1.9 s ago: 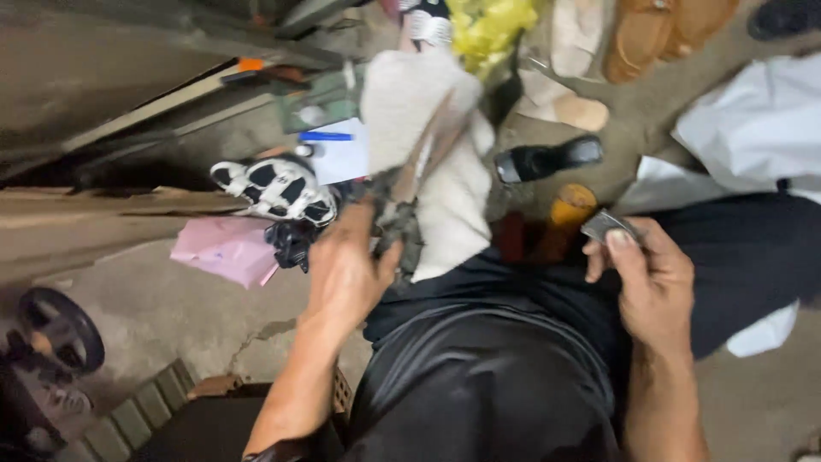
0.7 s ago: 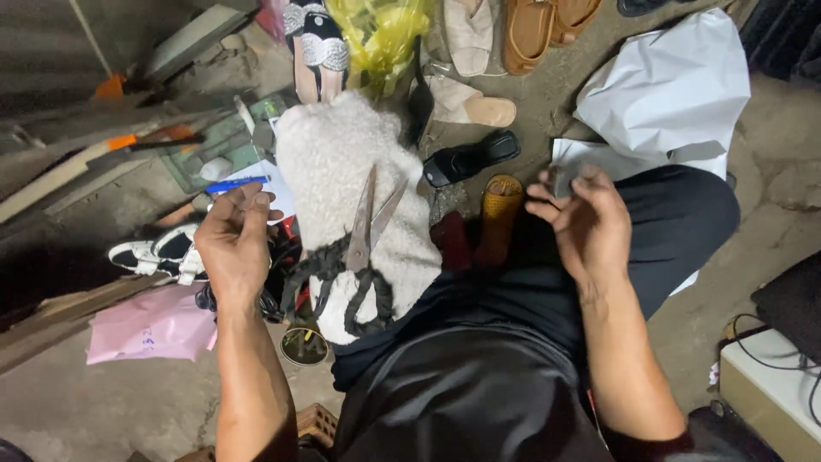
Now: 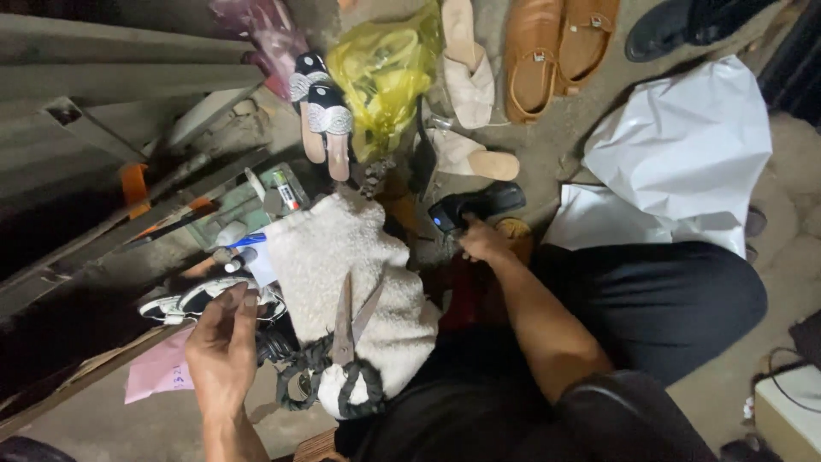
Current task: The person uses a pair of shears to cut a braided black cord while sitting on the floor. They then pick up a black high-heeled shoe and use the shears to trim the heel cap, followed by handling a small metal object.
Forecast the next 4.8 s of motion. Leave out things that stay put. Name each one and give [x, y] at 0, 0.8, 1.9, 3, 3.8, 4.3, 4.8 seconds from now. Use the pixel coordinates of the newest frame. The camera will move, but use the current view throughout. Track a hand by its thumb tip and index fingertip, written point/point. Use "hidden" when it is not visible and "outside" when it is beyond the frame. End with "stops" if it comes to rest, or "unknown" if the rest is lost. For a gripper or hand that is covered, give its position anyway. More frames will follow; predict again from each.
black shoe with clear high heel: [477, 207] [477, 345] outside outside outside outside outside
small dark rubber heel cap: hidden hidden [590, 458] [483, 323] [545, 395] [557, 442] outside
left hand: [248, 301]/[244, 288] [493, 362]/[445, 283] outside outside/[486, 421] outside/[466, 420] outside/[455, 432] outside
right hand: [460, 233]/[465, 214] [465, 410]/[477, 419] [629, 424]/[569, 419] [494, 335]/[485, 321] [562, 394]/[563, 370] [563, 457]/[559, 416] outside

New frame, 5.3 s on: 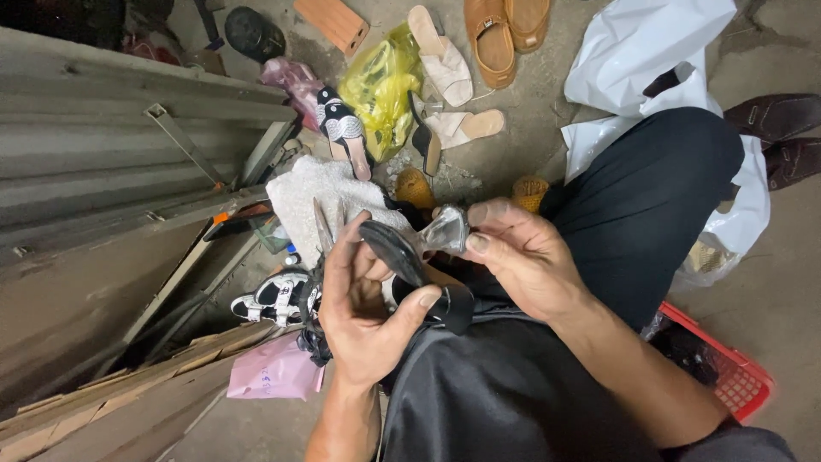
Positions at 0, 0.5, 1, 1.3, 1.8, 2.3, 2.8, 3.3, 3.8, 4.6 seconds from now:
black shoe with clear high heel: [417, 271] [436, 278] [451, 296] [417, 277] [416, 280] [422, 278] [422, 276] [410, 282] [393, 329] [436, 315]
small dark rubber heel cap: [457, 222] [466, 216] [478, 223] [464, 234] [453, 231] [462, 230] [462, 227] [464, 239] [397, 276] [491, 262]
left hand: [433, 295]/[361, 220] [460, 317]/[393, 257] [471, 328]/[420, 278] [420, 296]/[355, 215] [394, 267]/[355, 206] [410, 278]/[355, 213] [410, 281]/[355, 216] [408, 310]/[351, 227] [334, 293]/[338, 239] [421, 356]/[348, 274]
right hand: [474, 243]/[467, 220] [480, 245]/[482, 223] [493, 248]/[493, 230] [477, 249]/[471, 230] [452, 269]/[457, 231] [454, 264]/[469, 229] [464, 261]/[467, 226] [477, 262]/[473, 244] [424, 299]/[406, 285] [498, 299]/[508, 269]

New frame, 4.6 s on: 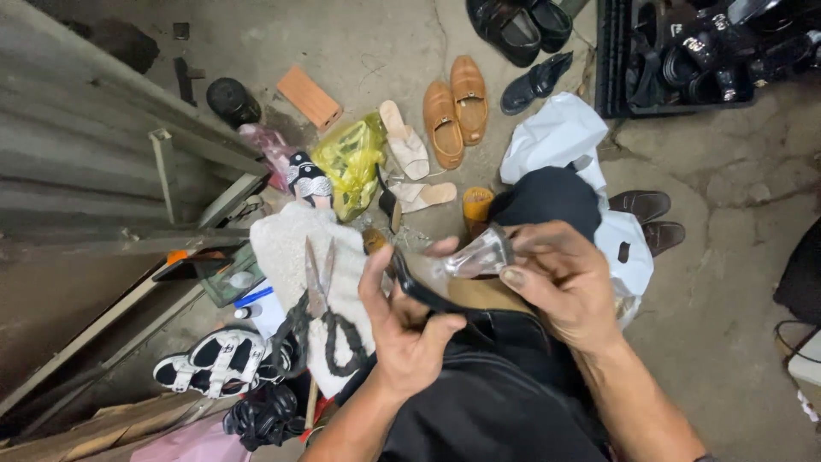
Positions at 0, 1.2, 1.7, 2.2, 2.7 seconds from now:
black shoe with clear high heel: [464, 285] [480, 156] [484, 154] [510, 152] [495, 174]
small dark rubber heel cap: [503, 244] [523, 120] [514, 126] [540, 121] [544, 129]
left hand: [457, 316]/[392, 250] [397, 216]/[389, 199] [476, 166]/[467, 139] [470, 148]/[477, 141] [424, 170]/[426, 161]
right hand: [509, 273]/[517, 247] [512, 135]/[530, 100] [505, 146]/[520, 109] [531, 138]/[543, 103] [531, 148]/[539, 117]

